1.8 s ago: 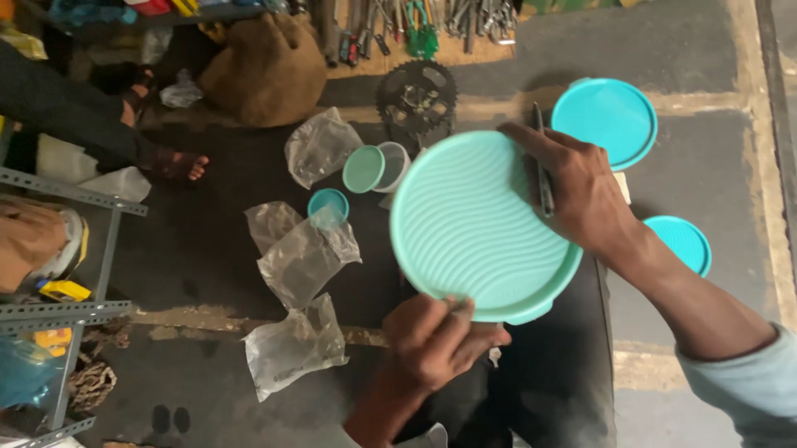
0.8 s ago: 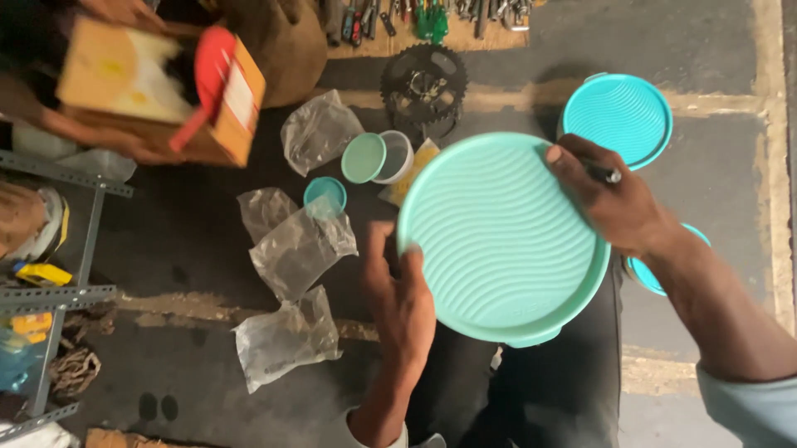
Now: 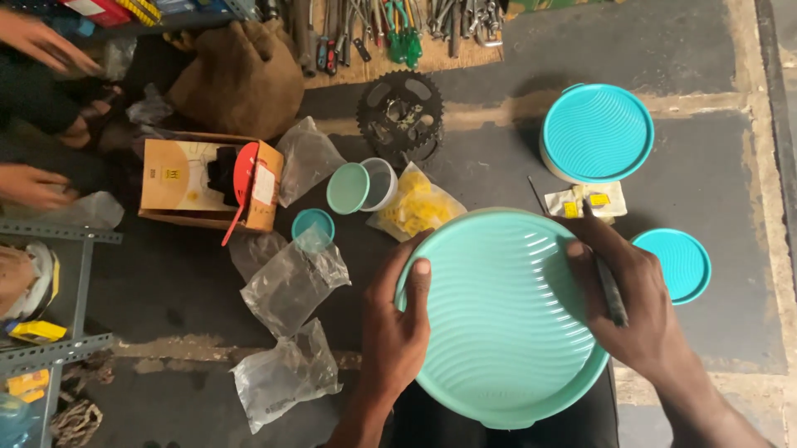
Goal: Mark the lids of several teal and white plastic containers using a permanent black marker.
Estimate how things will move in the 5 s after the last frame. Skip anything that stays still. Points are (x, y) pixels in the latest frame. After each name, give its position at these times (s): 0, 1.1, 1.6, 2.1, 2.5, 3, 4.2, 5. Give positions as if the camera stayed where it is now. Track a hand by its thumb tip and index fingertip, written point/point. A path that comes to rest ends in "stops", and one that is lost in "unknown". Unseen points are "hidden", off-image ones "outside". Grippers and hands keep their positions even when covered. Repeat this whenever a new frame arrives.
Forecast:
large translucent container with mint-green lid: (504, 316) (498, 305) (497, 303) (495, 301) (500, 303) (504, 319) (534, 161) (555, 157)
black permanent marker: (606, 276) (513, 207) (527, 198) (525, 201) (612, 266) (615, 268) hidden (465, 256)
left hand: (425, 259)/(432, 237) (456, 210)/(436, 215) (469, 196)/(445, 211) (468, 198)/(448, 207) (451, 210)/(443, 195) (424, 279)/(434, 261) (385, 147)/(458, 183) (420, 195)/(437, 190)
right hand: (571, 249)/(564, 217) (481, 201)/(511, 211) (492, 217)/(486, 190) (485, 204)/(492, 183) (560, 250)/(574, 226) (561, 255)/(560, 241) (594, 64)/(555, 71) (559, 42)/(506, 41)

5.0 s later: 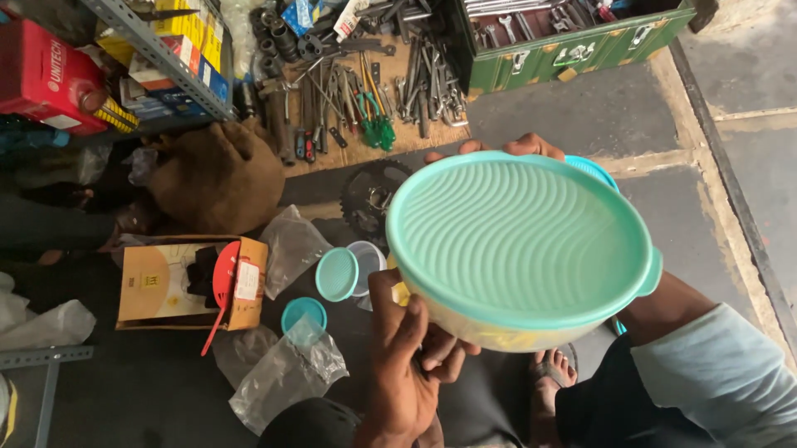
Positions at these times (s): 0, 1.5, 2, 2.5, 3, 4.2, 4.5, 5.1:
large translucent container with mint-green lid: (521, 249) (571, 284) (525, 260) (491, 230) (517, 251) (474, 233) (459, 234) (444, 319)
black permanent marker: (456, 343) hidden hidden hidden hidden hidden (584, 201) (635, 334)
left hand: (409, 297)/(422, 286) (532, 362)/(453, 313) (456, 328)/(405, 267) (487, 303)/(402, 231) (501, 358)/(405, 247) (347, 266)/(420, 247) (359, 242)/(404, 241) (348, 247)/(394, 230)
right hand: (505, 152)/(463, 155) (528, 182)/(493, 187) (554, 211)/(541, 207) (535, 205)/(538, 200) (529, 180)/(508, 165) (553, 165)/(540, 140) (532, 194)/(531, 161) (554, 358)/(562, 335)

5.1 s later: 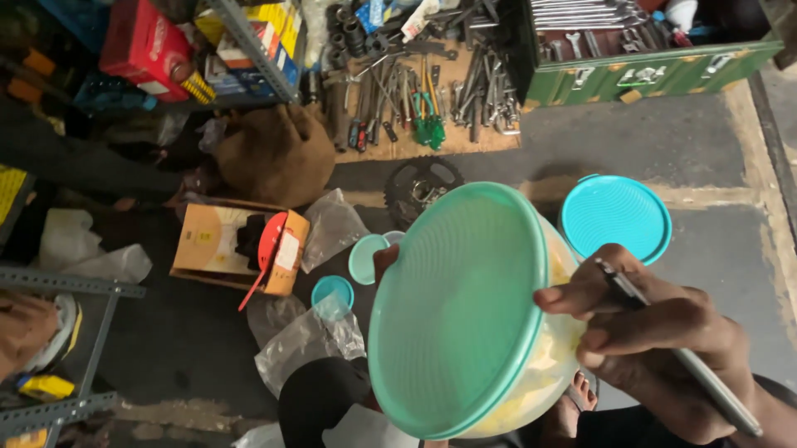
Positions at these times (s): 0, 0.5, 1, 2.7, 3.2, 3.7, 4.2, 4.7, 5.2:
large translucent container with mint-green lid: (476, 311) (481, 240) (484, 241) hidden hidden (538, 358) (537, 369) stops
black permanent marker: (679, 348) (602, 196) (608, 208) hidden hidden (674, 354) outside outside outside
right hand: (588, 361)/(599, 339) (589, 200)/(559, 151) (571, 161)/(532, 155) unknown

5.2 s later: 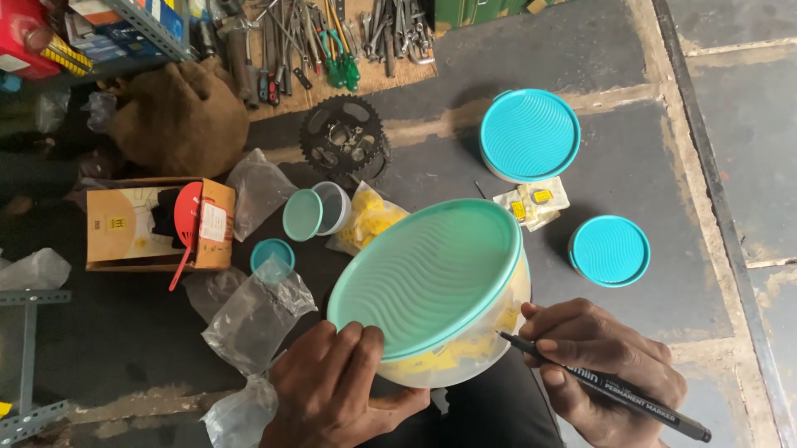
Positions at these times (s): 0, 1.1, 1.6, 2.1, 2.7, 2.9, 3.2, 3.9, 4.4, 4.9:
large translucent container with mint-green lid: (431, 294) (428, 293) (427, 291) (426, 292) (425, 295) (425, 297) (428, 296) (466, 325) (480, 325) (486, 319)
black permanent marker: (605, 386) (607, 374) (621, 367) (614, 352) (613, 334) (627, 326) (644, 324) (557, 347) (565, 322) (577, 317)
left hand: (421, 370)/(374, 333) (416, 368)/(370, 335) (415, 371)/(366, 333) (408, 373)/(360, 334) (409, 375)/(359, 326) (406, 380)/(358, 329) (406, 376)/(360, 337) (411, 375)/(417, 392) (371, 346)/(372, 318) (435, 362)/(396, 312)
right hand: (539, 358)/(546, 343) (543, 349)/(551, 338) (558, 347)/(562, 342) (556, 338)/(565, 331) (557, 325)/(561, 314) (578, 324)/(569, 312) (600, 318)/(592, 300) (532, 359)/(509, 330) (530, 320)/(528, 305) (531, 325)/(535, 317)

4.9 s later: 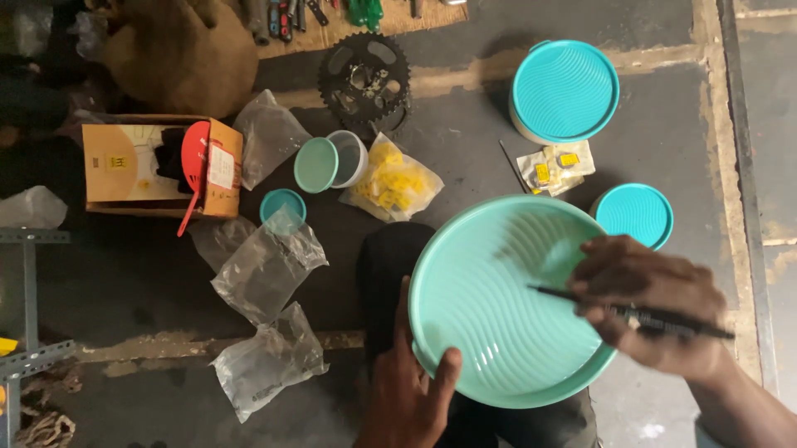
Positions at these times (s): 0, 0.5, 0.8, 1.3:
large translucent container with mint-green lid: (514, 301) (509, 285) (505, 288) (512, 281)
black permanent marker: (631, 312) (637, 363) (573, 354) (565, 322)
left hand: (458, 346)/(411, 285) (426, 286)/(413, 222) (424, 262)/(428, 204) (433, 252)/(439, 196)
right hand: (573, 315)/(580, 307) (587, 354)/(595, 337) (528, 351)/(530, 342) (527, 326)/(528, 309)

